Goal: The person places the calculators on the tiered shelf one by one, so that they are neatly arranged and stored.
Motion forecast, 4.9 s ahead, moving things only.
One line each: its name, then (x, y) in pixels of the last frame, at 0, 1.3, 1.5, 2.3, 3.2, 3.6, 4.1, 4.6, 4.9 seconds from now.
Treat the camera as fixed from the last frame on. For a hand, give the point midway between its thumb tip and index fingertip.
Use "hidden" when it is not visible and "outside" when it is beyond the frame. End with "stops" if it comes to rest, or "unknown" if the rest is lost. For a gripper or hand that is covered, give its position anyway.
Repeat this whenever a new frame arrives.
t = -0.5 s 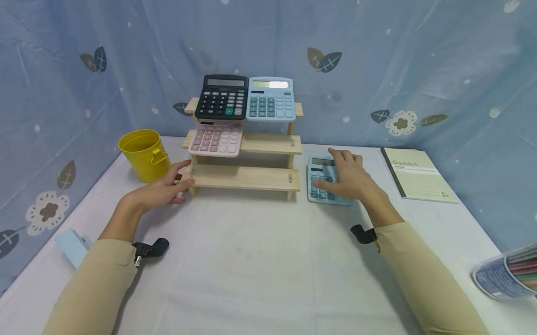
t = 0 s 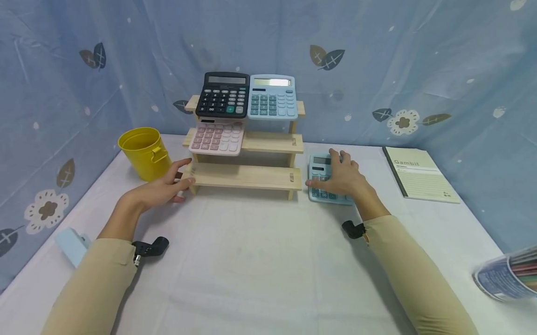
teal blue calculator: (330, 180) (345, 174) (348, 172) (331, 167) (295, 159) (284, 155) (273, 150) (269, 145) (268, 141)
right hand: (321, 166) (350, 167) (355, 165) (338, 163) (297, 159) (284, 156) (269, 152) stops

